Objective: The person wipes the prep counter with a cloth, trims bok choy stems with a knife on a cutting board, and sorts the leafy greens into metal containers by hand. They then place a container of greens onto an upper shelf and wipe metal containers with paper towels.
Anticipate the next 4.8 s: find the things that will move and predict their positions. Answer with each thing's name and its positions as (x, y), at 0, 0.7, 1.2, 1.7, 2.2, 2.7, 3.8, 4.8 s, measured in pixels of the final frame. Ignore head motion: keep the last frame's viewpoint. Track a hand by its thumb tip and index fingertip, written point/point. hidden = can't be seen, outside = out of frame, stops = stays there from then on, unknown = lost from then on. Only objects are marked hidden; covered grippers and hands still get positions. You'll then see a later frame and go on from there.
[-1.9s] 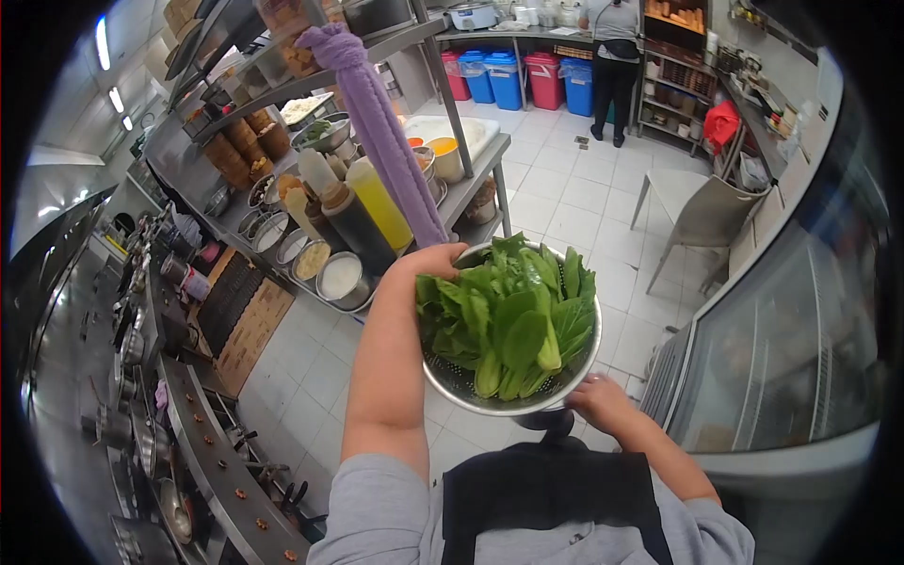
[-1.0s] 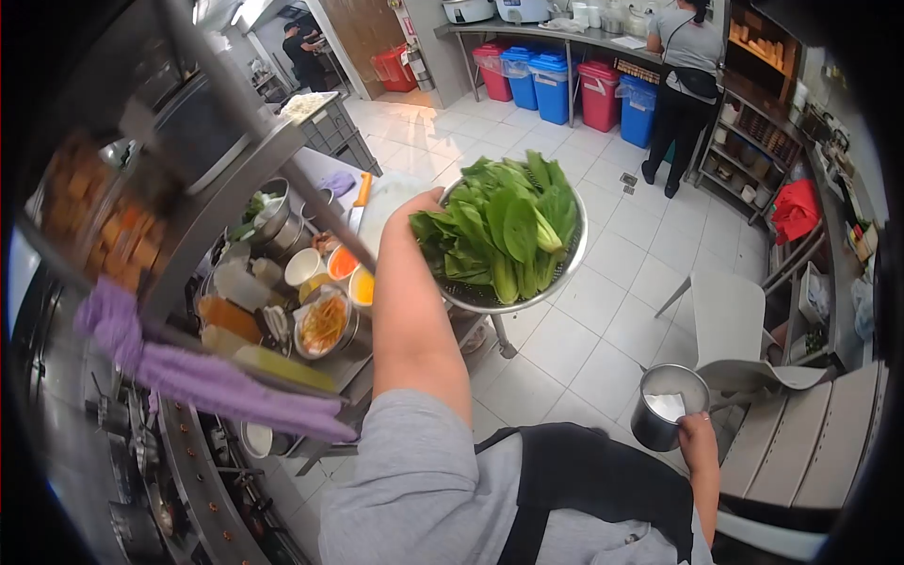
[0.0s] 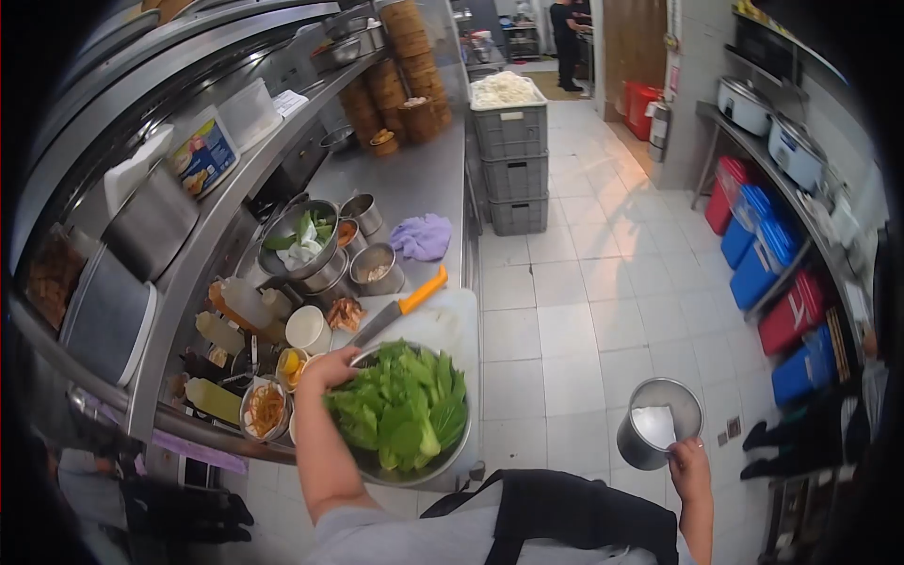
steel colander of bok choy: (400, 412) (372, 419) (372, 419) (372, 419) (372, 419) (372, 419) (372, 419) (391, 414)
steel pot lined with paper towel: (660, 422) (470, 213) (406, 203) (416, 174) (404, 168) (404, 168) (404, 168) (407, 178)
purple cloth: (421, 236) (423, 217) (424, 204) (435, 151) (449, 136) stops
steel mixing bowl: (336, 138) (336, 138) (336, 138) (336, 138) (336, 138) (330, 148) (418, 213) (418, 231)
left hand: (354, 373)/(359, 357) (488, 231)/(447, 234) (413, 212)/(378, 212) (403, 169)/(388, 176) (357, 140)/(347, 136) (341, 150)/(337, 153) (446, 230)/(440, 221) (443, 429)/(425, 436)
right hand: (672, 454)/(674, 449) (538, 207)/(527, 203) (427, 215)/(404, 204) (442, 145)/(436, 142) (449, 127)/(448, 125) (450, 127)/(447, 123) (423, 142)/(413, 133) (428, 179)/(422, 176)

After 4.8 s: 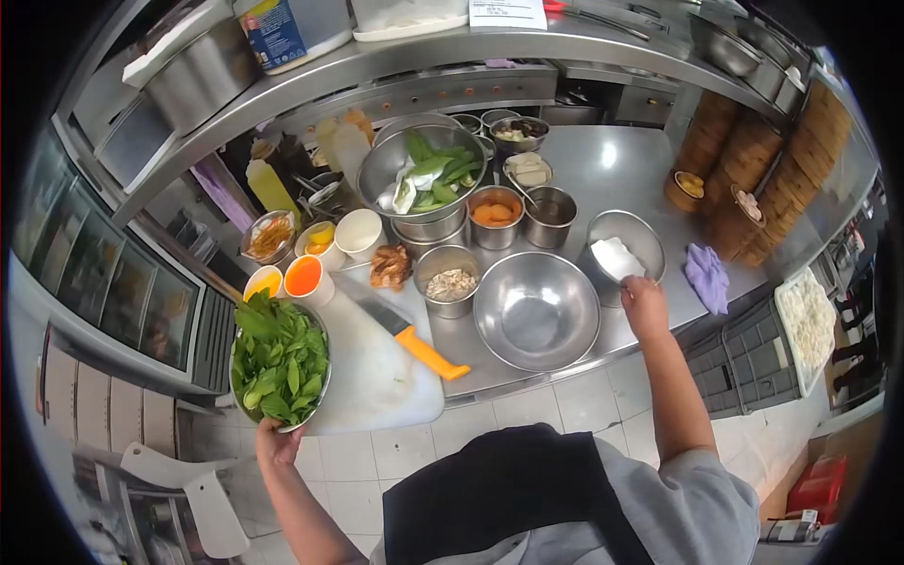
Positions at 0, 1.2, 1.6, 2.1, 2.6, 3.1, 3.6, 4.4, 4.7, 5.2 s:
steel colander of bok choy: (280, 362) (542, 302) (544, 300) (544, 300) (544, 300) (544, 300) (544, 300) (560, 293) (552, 294) (564, 290)
steel pot lined with paper towel: (623, 256) (631, 244) (632, 247) (632, 247) (632, 247) (632, 247) (632, 247) (632, 247) (636, 242) (641, 249)
purple cloth: (706, 277) (706, 277) (705, 265) (697, 197) (282, 382) (323, 381) (514, 438) (700, 277) stops
left hand: (278, 410)/(283, 392) (499, 343)/(469, 336) (497, 434)/(489, 438) (329, 450)/(323, 448) (290, 425)/(265, 412) (316, 435)/(262, 413) (307, 434)/(264, 412) (479, 316)/(486, 272) (486, 348)/(478, 320) (555, 371)/(551, 360)
right hand: (624, 292)/(624, 281) (636, 283)/(633, 271) (695, 273)/(705, 256) (711, 218)/(710, 199) (278, 414)/(265, 382) (314, 412)/(291, 408) (505, 428)/(484, 433) (633, 246)/(623, 219) (636, 252)/(629, 236) (666, 285)/(666, 276)

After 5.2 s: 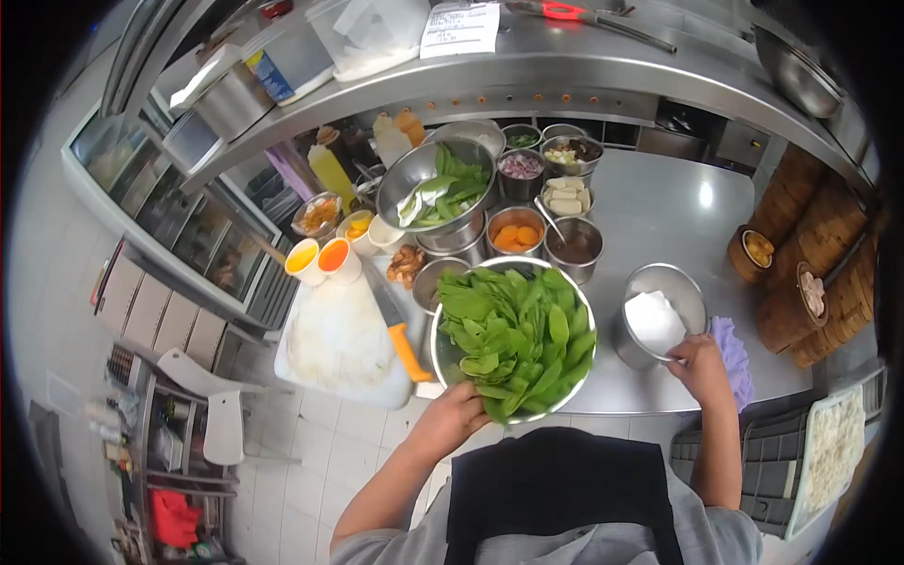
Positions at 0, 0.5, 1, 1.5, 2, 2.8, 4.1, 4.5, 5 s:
bunch of bok choy: hidden (577, 339) (551, 325) (537, 328) (525, 311) (596, 290) (729, 280) (703, 278) (728, 275)
left hand: (490, 412)/(490, 400) (505, 385)/(509, 370) (504, 379)/(504, 344) (513, 385)/(511, 340) (435, 378)/(439, 357) (581, 373)/(537, 302) (674, 288)/(681, 292) (681, 286)/(673, 277) (679, 291)/(677, 279)
right hand: (668, 364)/(672, 354) (597, 392)/(611, 380) (558, 319)/(575, 312) (538, 357)/(546, 315) (537, 342)/(545, 277) (585, 301)/(572, 276) (719, 283)/(711, 269) (695, 293)/(693, 270) (719, 276)/(716, 271)

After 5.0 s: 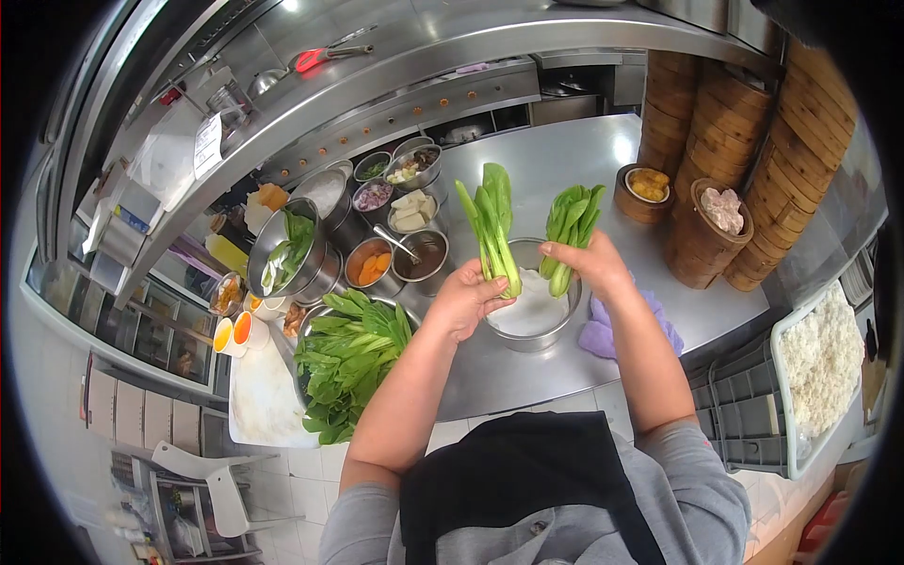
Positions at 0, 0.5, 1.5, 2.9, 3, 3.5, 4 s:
steel pot lined with paper towel: (531, 299) (531, 299) (531, 299) (524, 299) (528, 295) (541, 290) (499, 291)
bunch of bok choy: (562, 237) (523, 238) (560, 240) (531, 317) (531, 326) (527, 333) (533, 353)
left hand: (506, 275)/(508, 262) (511, 274)/(507, 262) (528, 295)/(529, 235) (499, 255)/(507, 238) (505, 251)/(516, 235) (522, 241)/(532, 237) (535, 290)/(526, 270)
right hand: (547, 243)/(551, 236) (524, 254)/(526, 242) (533, 248)/(535, 232) (537, 340)/(525, 321) (541, 341)/(524, 328) (551, 383)/(523, 311) (369, 326)/(361, 319)

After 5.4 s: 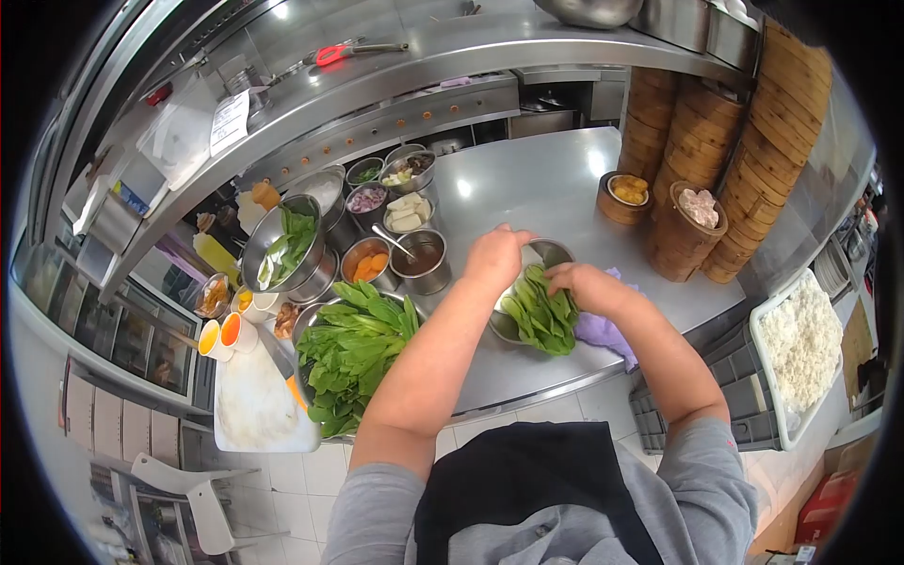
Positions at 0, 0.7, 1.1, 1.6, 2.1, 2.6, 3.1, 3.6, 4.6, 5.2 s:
steel pot lined with paper towel: (533, 290) (504, 286) (481, 316) (484, 313) (510, 281) (528, 284) (538, 286) (525, 290) (476, 326) (518, 292)
bok choy head: hidden (341, 313) (352, 314) (319, 315) (478, 217) (535, 265) (556, 279) hidden hidden hidden
bok choy head: hidden (394, 325) (394, 325) (394, 325) (394, 325) (394, 325) (394, 325) (394, 325) (397, 349) (537, 281)
left hand: (513, 245)/(533, 234) (534, 250)/(535, 237) (543, 272)/(553, 263) (522, 252)/(530, 248) (481, 240)/(489, 229) (505, 234)/(512, 228) (516, 237)/(526, 230) (526, 246)/(527, 244) (515, 278)/(511, 274) (484, 249)/(494, 244)
right hand: (574, 288)/(552, 287) (491, 260)/(489, 253) (341, 318)/(330, 278) (332, 280)/(327, 285) (517, 183)/(504, 180) (556, 253)/(545, 247) (577, 301)/(565, 273) (592, 286)/(575, 266) (419, 315)/(403, 316) (580, 284)/(572, 271)

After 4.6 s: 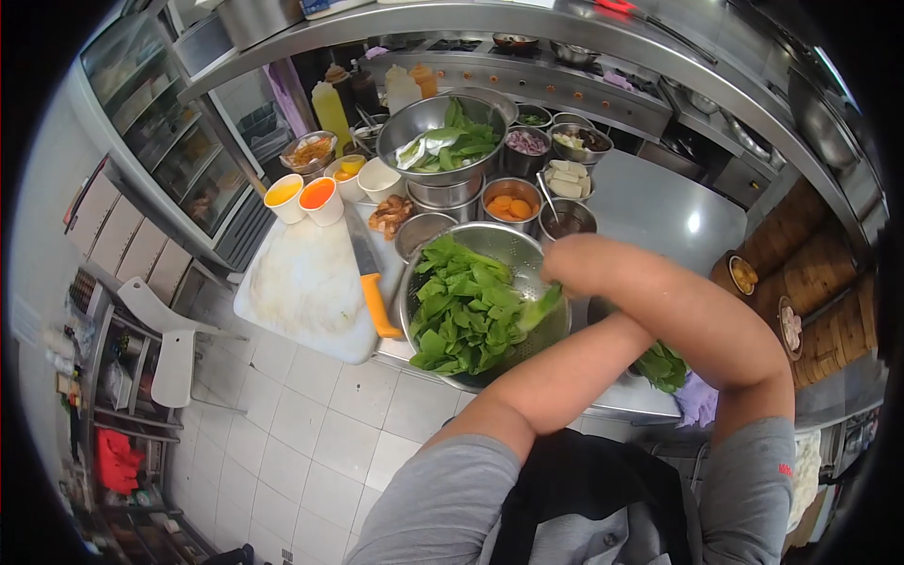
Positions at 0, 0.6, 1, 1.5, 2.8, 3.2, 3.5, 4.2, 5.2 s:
steel pot lined with paper towel: (621, 328) (653, 314) (665, 331) (658, 332) (632, 330) (635, 333) (633, 334) (617, 301) (636, 303)
bok choy head: (537, 309) (704, 321) (687, 325) (686, 333) hidden hidden hidden hidden hidden
bok choy head: hidden hidden hidden hidden (527, 196) (554, 209) (558, 197) (674, 220) (709, 280)
left hand: (679, 306)/(674, 299) (648, 261)/(654, 261) (668, 284)/(679, 281) (662, 287)/(679, 284) (638, 278)/(639, 269) (646, 278)/(645, 267) (657, 272)/(656, 246) (600, 253)/(607, 239) (626, 253)/(634, 243)
right hand: (572, 287)/(552, 279) (725, 342)/(721, 327) (662, 344)/(658, 333) (634, 371)/(641, 351) (534, 217)/(527, 221) (546, 193)/(530, 204) (557, 178)/(542, 189) (684, 233)/(668, 213) (706, 306)/(722, 277)

